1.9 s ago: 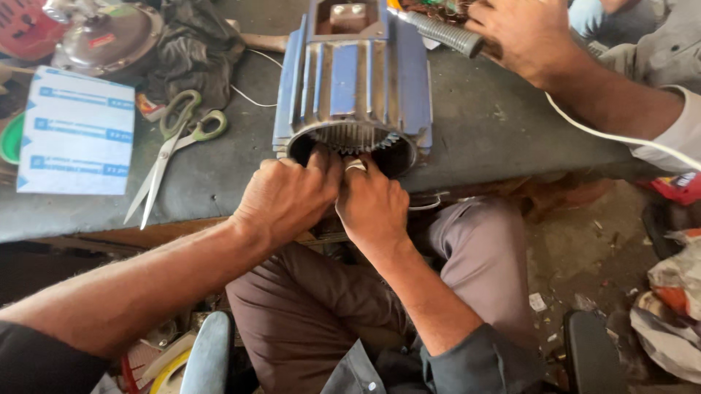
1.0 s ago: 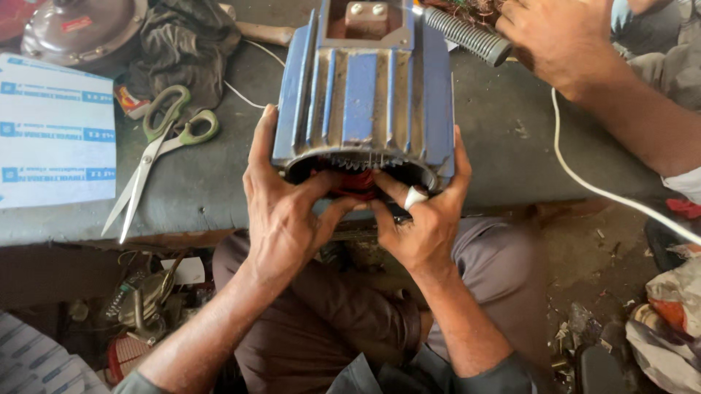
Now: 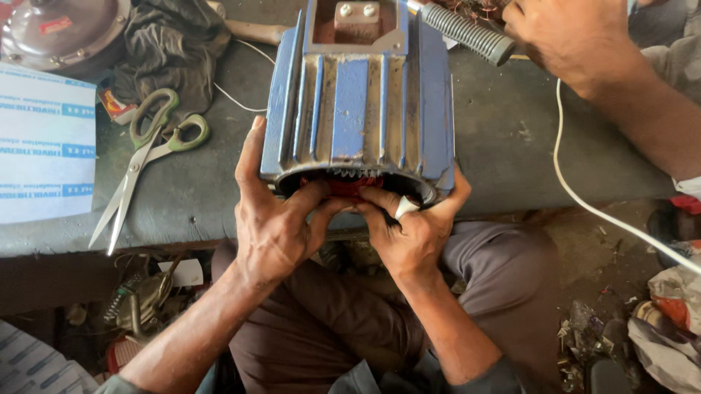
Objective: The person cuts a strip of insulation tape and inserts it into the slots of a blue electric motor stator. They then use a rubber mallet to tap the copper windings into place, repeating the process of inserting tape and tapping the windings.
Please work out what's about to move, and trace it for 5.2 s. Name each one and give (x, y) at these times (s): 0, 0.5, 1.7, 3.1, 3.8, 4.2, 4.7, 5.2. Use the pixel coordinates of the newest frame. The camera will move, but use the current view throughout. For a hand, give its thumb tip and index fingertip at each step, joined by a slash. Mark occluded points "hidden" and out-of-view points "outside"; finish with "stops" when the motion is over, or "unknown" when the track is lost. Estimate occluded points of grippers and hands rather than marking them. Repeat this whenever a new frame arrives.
left hand: (342, 200)/(325, 186) (337, 199)/(278, 147) (327, 242)/(305, 213) (318, 225)/(299, 225) (298, 226)/(315, 218) (316, 205)/(335, 203) (325, 205)/(323, 208) (329, 202)/(311, 211)
right hand: (363, 204)/(372, 189) (363, 202)/(375, 187) (364, 224)/(385, 203) (337, 219)/(339, 199) (342, 234)/(361, 217) (347, 214)/(349, 209) (342, 217)/(340, 213) (345, 210)/(346, 195)

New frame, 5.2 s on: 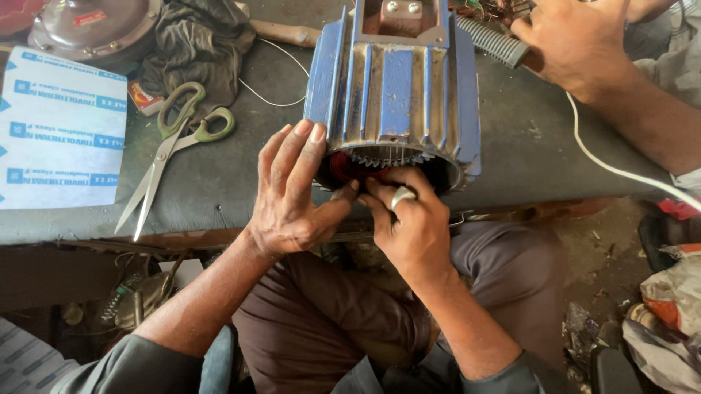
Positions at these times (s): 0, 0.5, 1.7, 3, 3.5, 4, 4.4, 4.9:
blue electric motor stator: (393, 93) (395, 94) (387, 102) (388, 106) stops
red-tipped mallet with grey grip: (458, 23) (458, 23) (461, 31) (453, 268) (415, 264) (371, 254) (385, 259) (400, 273)
left hand: (355, 185)/(337, 193) (354, 194)/(355, 170) (357, 185)/(299, 117) (356, 195)/(300, 125) (356, 192)/(301, 124) (350, 191)/(300, 127) (346, 191)/(298, 124) (336, 165)/(296, 115)
right hand: (368, 194)/(371, 179) (371, 188)/(373, 183) (446, 35)/outside (454, 288)/(442, 249) (412, 294)/(427, 254) (370, 276)/(381, 238) (386, 289)/(392, 256) (396, 301)/(411, 264)

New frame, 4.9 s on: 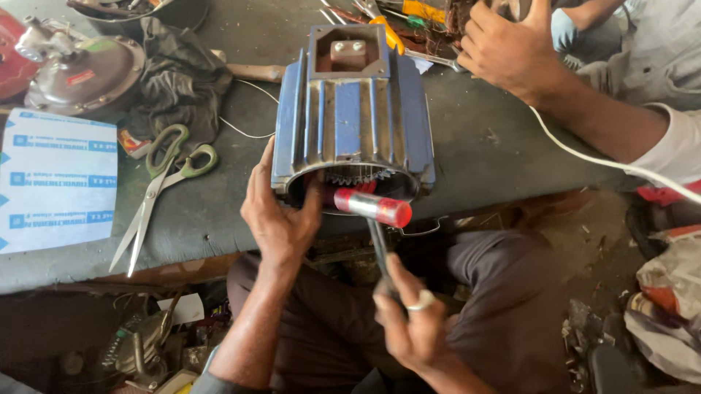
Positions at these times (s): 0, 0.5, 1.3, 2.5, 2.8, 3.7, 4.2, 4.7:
blue electric motor stator: (353, 118) (357, 113) (355, 117) (351, 114) (351, 114) (316, 121) (314, 114) (319, 112)
red-tipped mallet with grey grip: (386, 268) (357, 249) (402, 257) (534, 218) (531, 167) (529, 178) stops
left hand: (314, 174)/(272, 133) (307, 177)/(276, 131) (314, 170)/(276, 136) (281, 168)/(252, 138) (372, 110)/(346, 92) (217, 101)/(213, 93) (230, 89)/(233, 91) (214, 86)/(214, 82)
right hand: (386, 296)/(394, 258) (354, 263)/(368, 224) (398, 274)/(393, 232) (542, 244)/(528, 213) (473, 157)/(478, 116) (426, 111)/(431, 73) (392, 115)/(383, 82) (369, 209)/(359, 172)

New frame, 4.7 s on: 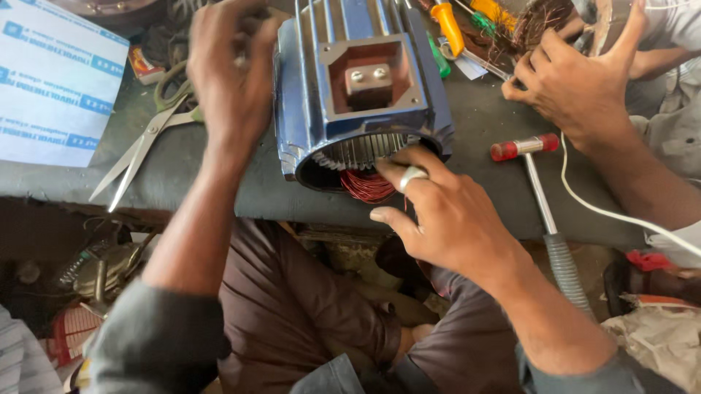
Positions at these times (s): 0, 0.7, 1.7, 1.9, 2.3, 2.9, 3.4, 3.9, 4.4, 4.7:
left hand: (253, 27)/(253, 22) (330, 203)/(358, 180) (369, 215)/(363, 175) (368, 206)/(358, 176) (368, 210)/(359, 176) (371, 197)/(348, 177) (369, 197)/(353, 180) (369, 197)/(357, 178) (374, 215)/(346, 185) (405, 245)/(373, 191)
right hand: (383, 215)/(384, 173) (378, 212)/(378, 184) (380, 199)/(389, 194) (388, 195)/(391, 193) (381, 195)/(383, 186) (387, 198)/(390, 168) (403, 168)/(395, 150) (390, 189)/(400, 167) (493, 192)/(506, 171) (542, 239)/(546, 204)

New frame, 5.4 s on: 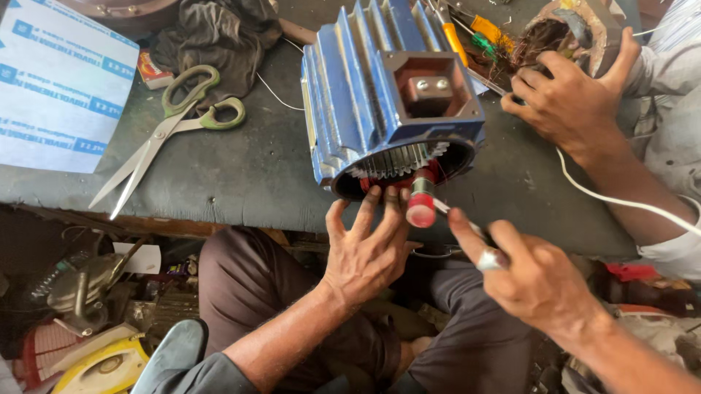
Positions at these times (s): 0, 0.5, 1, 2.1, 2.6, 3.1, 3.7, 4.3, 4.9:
red-tipped mallet with grey grip: (482, 236) (483, 243) (440, 247) (442, 251) (477, 253) (490, 247) (541, 254) (554, 233) (554, 233)
left hand: (409, 243)/(404, 201) (412, 235)/(405, 191) (410, 243)/(404, 198) (408, 247)/(399, 202) (411, 248)/(401, 192) (409, 245)/(395, 193) (409, 225)/(397, 192) (397, 219)/(416, 179) (394, 213)/(418, 183)
right hand: (489, 253)/(460, 224) (471, 246)/(463, 210) (425, 246)/(424, 214) (430, 252)/(422, 216) (480, 258)/(452, 222) (469, 245)/(462, 210) (529, 243)/(521, 218) (468, 221)/(475, 197) (417, 247)/(420, 214)

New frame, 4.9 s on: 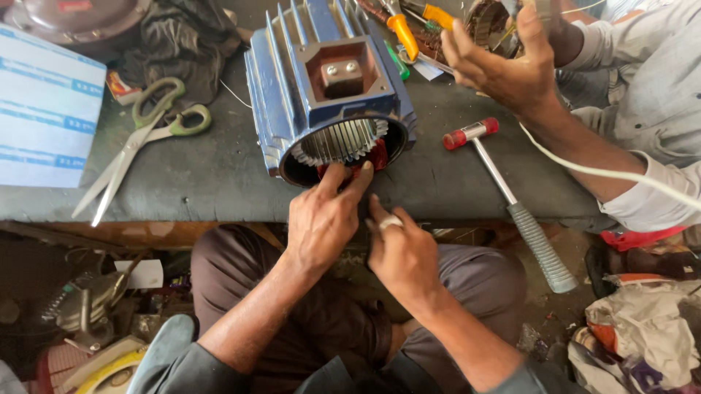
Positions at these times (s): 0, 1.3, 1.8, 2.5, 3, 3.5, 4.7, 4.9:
left hand: (352, 193)/(369, 161) (418, 201)/(420, 184) (418, 197)/(416, 187) (413, 204)/(419, 187) (336, 206)/(327, 196) (320, 182)/(318, 171) (325, 185)/(318, 176) (326, 185)/(319, 176)
right hand: (381, 225)/(379, 193) (435, 196)/(439, 198) (429, 194)/(430, 179) (435, 191)/(425, 179) (408, 213)/(410, 197) (339, 194)/(353, 191) (354, 186)/(356, 176) (350, 192)/(355, 184)

